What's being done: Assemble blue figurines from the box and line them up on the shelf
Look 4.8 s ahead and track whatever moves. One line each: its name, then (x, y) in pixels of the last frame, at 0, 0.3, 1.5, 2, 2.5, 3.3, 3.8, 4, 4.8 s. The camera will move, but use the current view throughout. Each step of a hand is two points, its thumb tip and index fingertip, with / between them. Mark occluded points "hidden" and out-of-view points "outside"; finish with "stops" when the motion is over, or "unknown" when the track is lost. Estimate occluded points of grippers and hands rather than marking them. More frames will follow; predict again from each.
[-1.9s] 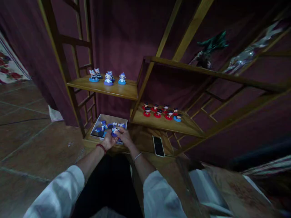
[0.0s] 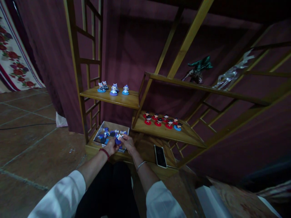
white and blue figurine with purple base: (119, 139) (119, 139) (125, 140) (128, 139) (130, 140) (132, 139) (132, 139) (133, 139) (135, 139)
left hand: (117, 138)/(118, 138) (117, 138)/(118, 139) (121, 144)/(124, 141) (126, 144)/(128, 140) (127, 144)/(129, 140) (129, 144)/(131, 141) (130, 144)/(132, 141) stops
right hand: (119, 138)/(120, 135) (119, 138)/(121, 135) (126, 140)/(126, 135) (129, 141)/(129, 135) (131, 140)/(131, 135) (134, 138)/(133, 134) (135, 139)/(134, 134) (135, 139)/(134, 134) (137, 141)/(136, 135)

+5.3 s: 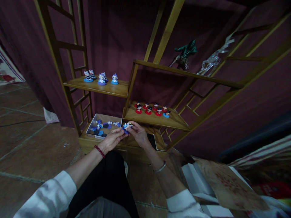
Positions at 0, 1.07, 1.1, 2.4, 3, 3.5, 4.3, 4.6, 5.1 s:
white and blue figurine with purple base: (126, 128) (135, 122) (135, 121) (151, 123) (151, 123) (150, 123) (148, 123) (146, 123) (139, 124)
left hand: (125, 132)/(126, 130) (132, 127)/(134, 122) (132, 127)/(135, 122) (148, 127)/(151, 124) (150, 128)/(150, 124) (148, 129)/(148, 123) (147, 129)/(147, 123) (145, 129)/(145, 123) (138, 131)/(138, 124)
right hand: (128, 129)/(128, 123) (136, 124)/(136, 117) (136, 124)/(136, 117) (152, 125)/(152, 119) (153, 124)/(152, 118) (153, 125)/(152, 119) (149, 126)/(148, 119) (147, 126)/(146, 119) (140, 127)/(139, 122)

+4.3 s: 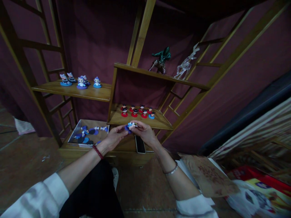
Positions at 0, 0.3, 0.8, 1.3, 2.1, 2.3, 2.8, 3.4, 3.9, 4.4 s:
white and blue figurine with purple base: (130, 127) (129, 126) (122, 128) (115, 128) (104, 128) (104, 129) (103, 129) (103, 130) (103, 131) (97, 133)
left hand: (130, 132)/(130, 127) (128, 133)/(129, 126) (121, 135)/(122, 128) (111, 133)/(113, 129) (100, 133)/(100, 130) (100, 133)/(100, 130) (99, 133)/(99, 131) (99, 134)/(101, 132) (99, 136)/(102, 130) (98, 133)/(99, 131)
right hand: (131, 129)/(131, 123) (130, 130)/(129, 122) (123, 131)/(123, 126) (115, 130)/(115, 123) (106, 129)/(108, 123) (105, 130)/(107, 124) (104, 131)/(105, 125) (103, 131)/(105, 126) (104, 131)/(107, 124) (99, 131)/(100, 126)

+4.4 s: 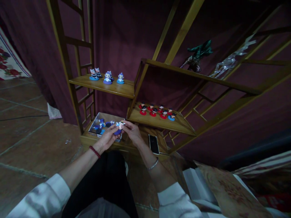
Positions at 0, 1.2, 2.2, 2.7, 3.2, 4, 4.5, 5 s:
white and blue figurine with purple base: (119, 128) (112, 123) (112, 124) (112, 125) (112, 125) (112, 126) (114, 125) (115, 125)
left hand: (120, 128)/(120, 126) (113, 124)/(113, 120) (113, 123)/(114, 122) (110, 123)/(112, 122) (111, 125)/(112, 123) (110, 126)/(112, 123) (114, 132)/(115, 124) (115, 131)/(116, 123)
right hand: (121, 127)/(121, 122) (115, 122)/(114, 116) (115, 121)/(116, 118) (116, 121)/(117, 119) (116, 121)/(117, 118) (114, 124)/(115, 121) (116, 124)/(116, 120) (117, 125)/(118, 121)

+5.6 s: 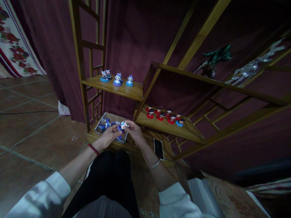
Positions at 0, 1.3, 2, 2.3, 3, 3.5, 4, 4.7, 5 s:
white and blue figurine with purple base: (122, 126) (124, 127) (123, 129) (123, 131) (121, 134) (123, 130) (126, 131) (141, 132) (145, 131)
left hand: (123, 132)/(123, 126) (124, 134)/(124, 125) (124, 133)/(126, 131) (124, 134)/(125, 131) (122, 136)/(124, 133) (119, 131)/(121, 129) (124, 132)/(125, 130) (139, 134)/(138, 133) (144, 133)/(142, 133)
right hand: (124, 127)/(124, 122) (124, 130)/(124, 125) (124, 132)/(123, 127) (123, 133)/(121, 128) (122, 135)/(119, 131) (123, 132)/(121, 126) (126, 132)/(126, 128) (140, 136)/(141, 128) (144, 137)/(145, 131)

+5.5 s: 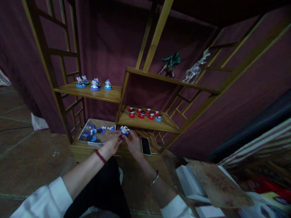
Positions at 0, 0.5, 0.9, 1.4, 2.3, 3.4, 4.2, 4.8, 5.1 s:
left hand: (123, 132)/(121, 132) (122, 133)/(121, 132) (122, 131)/(120, 128) (118, 130)/(118, 126) (118, 137)/(118, 129) (122, 134)/(121, 128) (125, 134)/(124, 130) stops
right hand: (124, 136)/(124, 132) (124, 136)/(124, 131) (122, 134)/(122, 130) (119, 133)/(119, 128) (120, 137)/(120, 133) (122, 135)/(123, 129) (124, 136)/(125, 129) stops

